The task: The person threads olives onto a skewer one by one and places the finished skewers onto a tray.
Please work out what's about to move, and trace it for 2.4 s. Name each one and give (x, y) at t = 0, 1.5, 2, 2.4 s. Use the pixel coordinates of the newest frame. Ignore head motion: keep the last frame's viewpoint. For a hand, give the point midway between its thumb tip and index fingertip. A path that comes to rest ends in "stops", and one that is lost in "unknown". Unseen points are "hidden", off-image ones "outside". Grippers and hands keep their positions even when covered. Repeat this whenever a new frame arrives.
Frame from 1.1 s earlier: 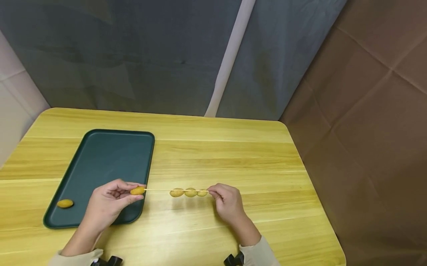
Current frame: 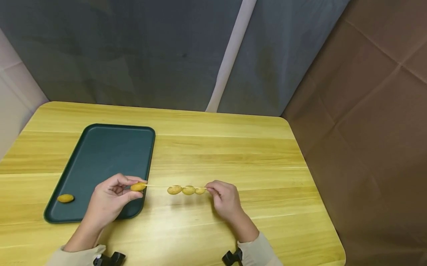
yellow olive: (138, 187) (150, 188) (153, 189) (168, 181)
left hand: (133, 189) (145, 188) (147, 188) (90, 186)

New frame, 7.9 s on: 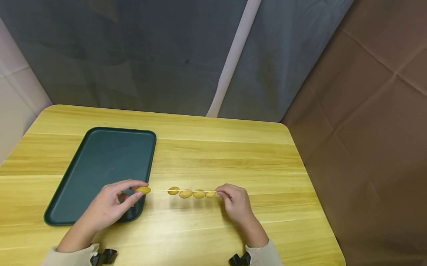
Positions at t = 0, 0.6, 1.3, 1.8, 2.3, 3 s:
yellow olive: (173, 191) (173, 193) (169, 196) (168, 198) (167, 192) (165, 197)
yellow olive: (143, 190) (143, 194) (142, 197) (144, 199) (144, 190) (150, 196)
left hand: (138, 189) (138, 193) (137, 197) (140, 197) (138, 190) (144, 195)
right hand: (207, 191) (207, 192) (203, 194) (202, 195) (201, 194) (199, 195)

